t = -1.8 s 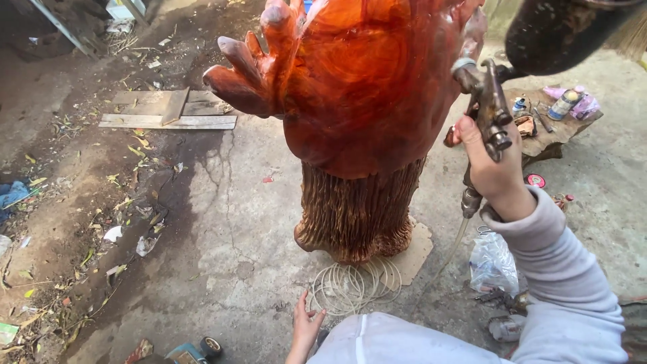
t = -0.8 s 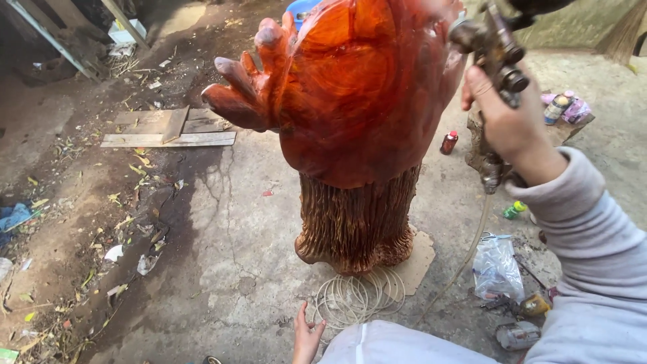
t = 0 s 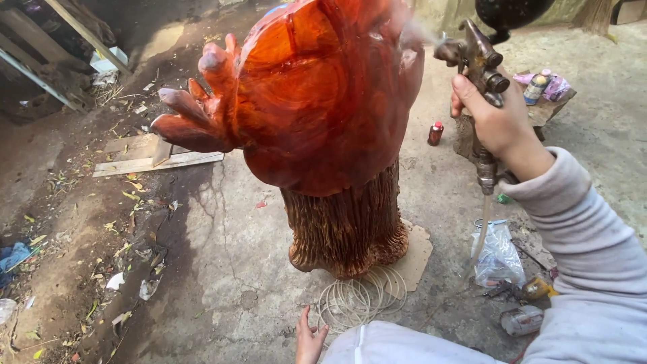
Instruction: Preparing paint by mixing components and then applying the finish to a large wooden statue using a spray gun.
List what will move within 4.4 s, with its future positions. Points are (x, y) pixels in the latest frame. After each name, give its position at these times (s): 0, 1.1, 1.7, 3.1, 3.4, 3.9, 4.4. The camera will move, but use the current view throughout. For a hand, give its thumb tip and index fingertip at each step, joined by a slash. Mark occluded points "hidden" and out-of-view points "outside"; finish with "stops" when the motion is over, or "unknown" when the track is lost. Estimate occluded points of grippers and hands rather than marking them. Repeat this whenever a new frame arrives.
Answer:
metal spray gun with black paint cup: (480, 61) (458, 117) (420, 165) (458, 190) (462, 187) (442, 202) (467, 158)
left hand: (327, 327)/(307, 306) (320, 323)/(301, 300) (319, 322)/(299, 299) (318, 318)/(302, 290) (318, 318)/(302, 292) (314, 322)/(299, 294) (304, 324)/(288, 298)
right hand: (456, 81)/(452, 84) (444, 138)/(437, 138) (414, 195)/(414, 193) (449, 214)/(450, 206) (449, 206)/(450, 201) (435, 216)/(432, 208) (448, 181)/(450, 166)

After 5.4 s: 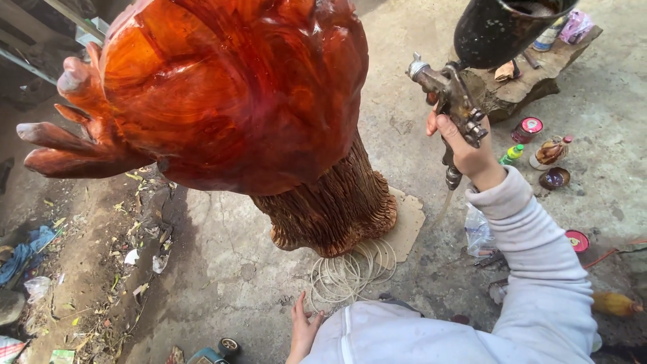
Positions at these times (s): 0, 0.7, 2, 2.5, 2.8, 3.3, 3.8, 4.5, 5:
metal spray gun with black paint cup: (453, 93) (397, 214) (400, 244) (371, 254) (384, 250) (367, 261) (352, 243) (358, 228) (397, 143)
left hand: (324, 314)/(303, 292) (319, 315)/(299, 291) (319, 330)/(301, 306) (321, 333)/(303, 309) (323, 332)/(305, 308) (327, 329)/(309, 306) (332, 327)/(314, 302) (333, 325)/(315, 300) (332, 320)/(315, 297)
right hand: (437, 121)/(433, 102) (396, 231)/(397, 227) (390, 261)/(390, 260) (367, 272)/(369, 270) (374, 266)/(376, 260) (362, 275)/(364, 270) (344, 260)/(347, 253) (354, 246)/(355, 237) (377, 171)/(382, 127)

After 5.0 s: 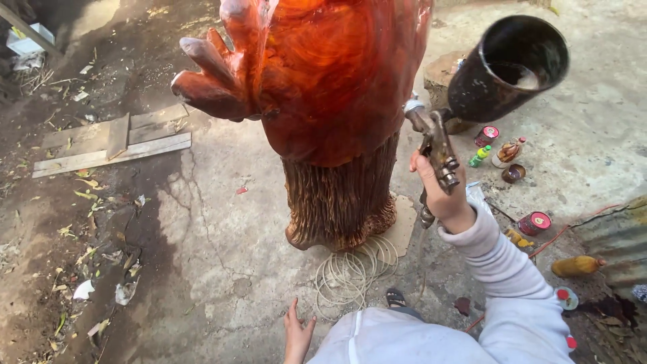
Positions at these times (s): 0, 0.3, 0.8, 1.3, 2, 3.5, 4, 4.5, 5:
metal spray gun with black paint cup: (439, 136) (370, 164) (421, 86) (355, 145) (334, 108) outside outside outside outside
left hand: (315, 319)/(295, 297) (318, 318)/(298, 297) (317, 321)/(297, 301) (318, 314)/(298, 294) (310, 315)/(290, 295) (303, 303)/(283, 285) (296, 305)/(274, 286) (296, 299)/(275, 283) (283, 300)/(262, 283)
right hand: (417, 161)/(426, 122) (366, 189)/(365, 189) (399, 115)/(404, 77) (348, 174)/(351, 169) (325, 145)/(330, 130) outside/(364, 6) unknown

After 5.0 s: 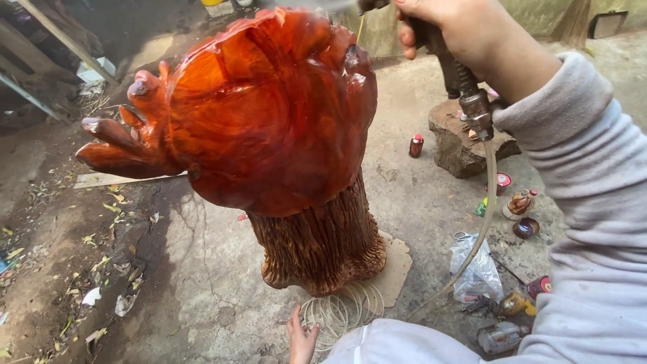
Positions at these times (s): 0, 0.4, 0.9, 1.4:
metal spray gun with black paint cup: (430, 28) (392, 34) (415, 38) (405, 60)
right hand: outside/(393, 15) (362, 14)/(356, 38) (401, 52)/(399, 66) (391, 87)/(387, 97)

